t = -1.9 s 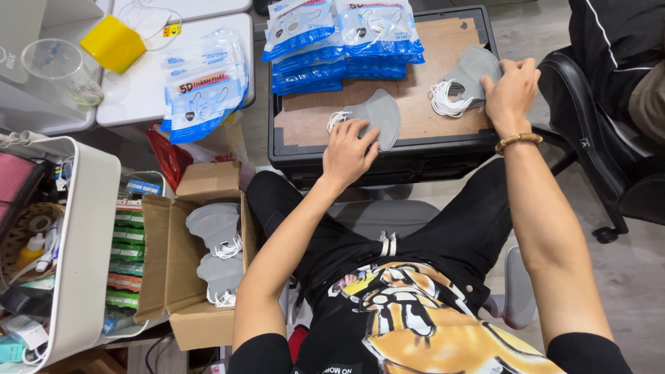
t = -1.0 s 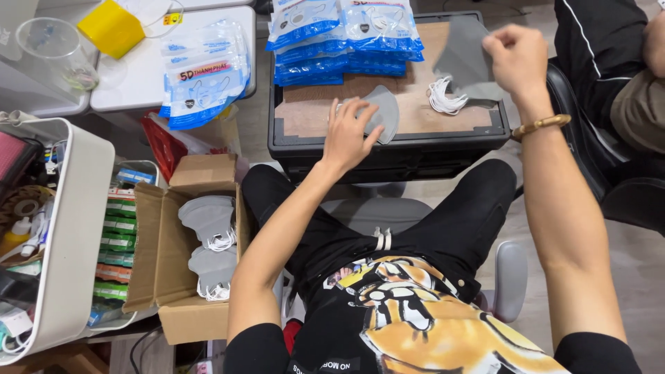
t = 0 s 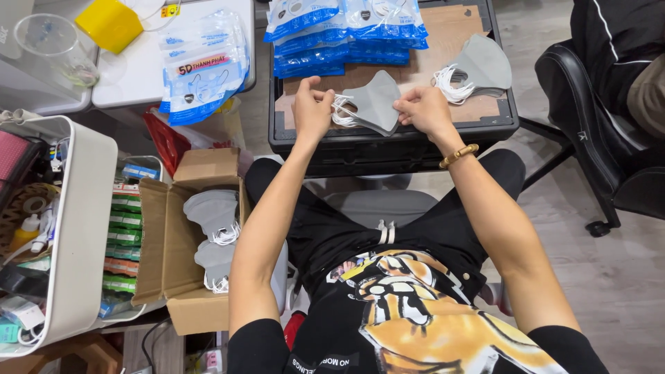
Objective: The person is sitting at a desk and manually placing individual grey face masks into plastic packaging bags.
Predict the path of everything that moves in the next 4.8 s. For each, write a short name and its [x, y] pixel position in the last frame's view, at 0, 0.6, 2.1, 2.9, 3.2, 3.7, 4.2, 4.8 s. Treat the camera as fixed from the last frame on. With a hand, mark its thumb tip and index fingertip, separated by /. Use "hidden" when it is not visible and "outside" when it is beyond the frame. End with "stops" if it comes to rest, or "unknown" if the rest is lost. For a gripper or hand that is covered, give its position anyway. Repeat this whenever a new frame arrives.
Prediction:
grey face mask: [482, 64] [482, 64] [474, 62] [391, 74] [379, 92] [376, 99] stops
left hand: [331, 94]/[318, 80] [358, 101]/[348, 82] [377, 127]/[360, 86] [361, 75]/[353, 55] [337, 85]/[327, 73] [337, 102]/[326, 84] [327, 95]/[321, 91] [326, 102]/[321, 99]
right hand: [396, 104]/[399, 103] [426, 70]/[431, 77] [486, 68]/[499, 66] [413, 77]/[415, 80] [402, 92]/[403, 102] [399, 102]/[405, 103] [471, 55]/[480, 45] [488, 67]/[500, 59]

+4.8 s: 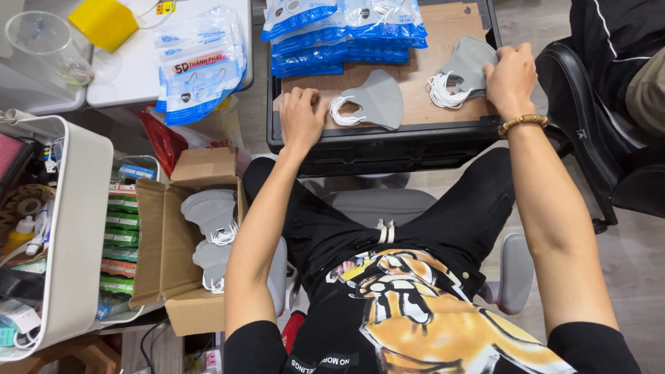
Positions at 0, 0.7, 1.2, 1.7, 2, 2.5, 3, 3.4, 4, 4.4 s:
grey face mask: [468, 63] [468, 63] [468, 61] [469, 36] [401, 45] [378, 92] [374, 97] [382, 97] stops
left hand: [324, 100]/[319, 97] [325, 100]/[319, 97] [324, 101]/[319, 97] [327, 86]/[323, 80] [370, 69]/[351, 35] [338, 95]/[329, 80] [333, 98]/[325, 85] [351, 97]/[339, 76] [394, 112]/[380, 83] [394, 114]/[379, 83]
right hand: [487, 64]/[499, 56] [488, 65]/[498, 51] [487, 66]/[497, 58] [491, 17]/[497, 27] [428, 36]/[433, 36] [403, 95]/[405, 101] [397, 100]/[402, 103] [410, 83]/[415, 85] [471, 76]/[496, 63] [467, 81]/[497, 55]

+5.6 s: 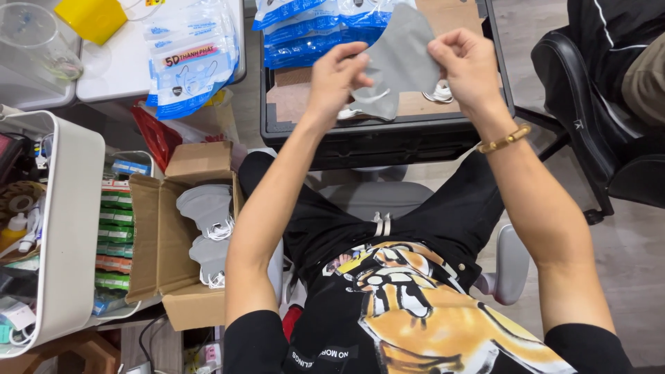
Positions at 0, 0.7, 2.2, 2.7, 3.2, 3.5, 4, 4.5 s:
grey face mask: [402, 54] [368, 89] hidden hidden hidden hidden hidden hidden
stack of grey face masks: [376, 103] [376, 103] [371, 161] [360, 181] [356, 174] [359, 169] [384, 181] [411, 160]
left hand: [367, 59]/[365, 46] [326, 93]/[321, 77] [407, 166]/[382, 125] [405, 182]/[391, 166] [386, 178]/[399, 169] [384, 176]/[392, 170] [409, 197]/[386, 155] [371, 177]/[373, 183]
right hand: [429, 44]/[433, 51] [394, 87]/[396, 94] [384, 188]/[380, 182] [366, 191]/[364, 174] [367, 197]/[366, 168] [368, 199]/[371, 159] [377, 185]/[373, 182] [406, 165]/[399, 156]

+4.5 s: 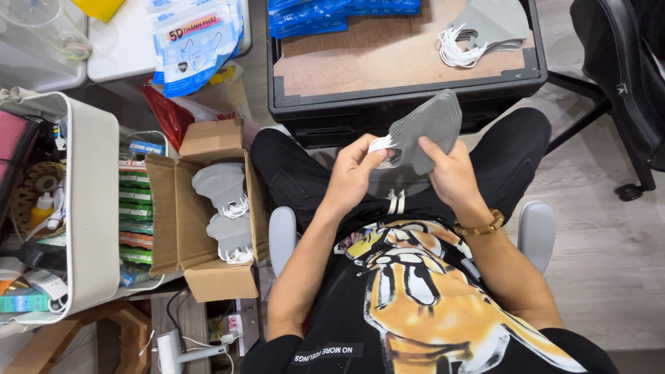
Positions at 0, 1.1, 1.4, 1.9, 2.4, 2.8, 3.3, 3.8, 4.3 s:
stack of grey face masks: [424, 130] [385, 144] [401, 157] [412, 160] [422, 150] [414, 153] [415, 153] [411, 155] [405, 157]
blue and white plastic mask bag: [194, 44] [194, 44] [194, 44] [194, 44] [194, 44] [189, 44] [266, 56] [309, 70] [309, 70]
blue and white plastic mask bag: hidden hidden hidden hidden hidden hidden [271, 60] [315, 80] [315, 80]
left hand: [383, 151]/[385, 157] [379, 152]/[381, 139] [398, 169]/[403, 164] [395, 190]/[405, 183] [335, 138]/[321, 111] [209, 67]/[210, 62] [277, 104]/[281, 105] [353, 115]/[334, 96] [323, 107]/[327, 95]
right hand: [421, 137]/[414, 128] [383, 170]/[397, 128] [466, 133]/[403, 138] [422, 162]/[406, 170] [416, 146]/[400, 150] [409, 149]/[393, 153] [413, 146]/[394, 149] [408, 150]/[388, 153] [400, 151]/[380, 155]

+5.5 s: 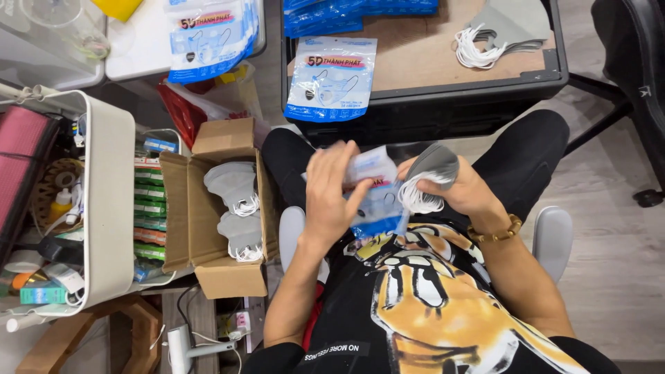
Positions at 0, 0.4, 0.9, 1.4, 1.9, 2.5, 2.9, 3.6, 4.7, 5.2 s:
stack of grey face masks: [429, 177] [427, 184] [418, 197] [428, 182] [405, 195] [417, 201] [408, 196] [427, 187] hidden hidden
blue and white plastic mask bag: [372, 194] [377, 181] [387, 156] [413, 151] [396, 159] [387, 136] [385, 145] [383, 167] [390, 174] [390, 186]
left hand: [372, 179]/[359, 151] [362, 179]/[348, 184] [385, 190]/[390, 176] [382, 191]/[380, 165] [355, 184]/[366, 172] [393, 193]/[396, 190] [388, 189]/[391, 184] [409, 202]/[411, 201] [387, 195]/[386, 192] [383, 199]/[390, 183]
right hand: [412, 183]/[406, 173] [407, 190]/[401, 171] [399, 207]/[392, 194] [407, 190]/[399, 175] [393, 199]/[387, 184] [399, 197]/[408, 181] [413, 207]/[406, 169] [419, 181]/[422, 168] [398, 198]/[385, 191] [396, 241]/[404, 177]

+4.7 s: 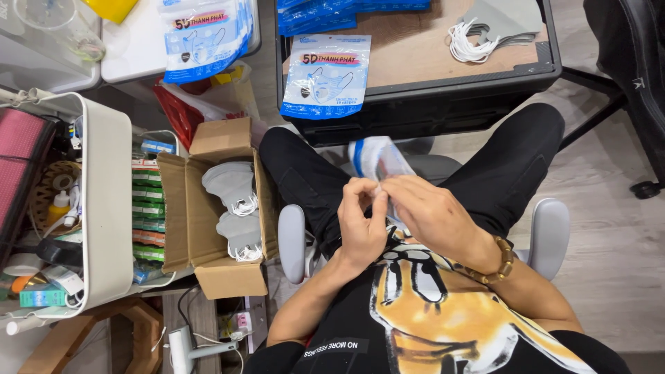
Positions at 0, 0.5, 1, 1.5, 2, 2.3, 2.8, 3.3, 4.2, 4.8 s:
blue and white plastic mask bag: [381, 168] [381, 180] [399, 226] [402, 227] [414, 229] [445, 222] [412, 165] [335, 185] hidden hidden
left hand: [381, 191]/[380, 189] [377, 195]/[384, 179] [397, 224]/[398, 214] [400, 224]/[396, 221] [407, 228]/[402, 228] [405, 229]/[394, 236] [372, 214]/[378, 224] [382, 240]/[387, 231] [343, 178]/[338, 174] [341, 178]/[338, 175]
right hand: [392, 194]/[379, 187] [391, 236]/[397, 172] [406, 217]/[393, 217] [405, 220]/[399, 218] [411, 223]/[413, 224] [484, 209]/[479, 205] [467, 177]/[474, 134] [388, 207]/[368, 183] outside outside

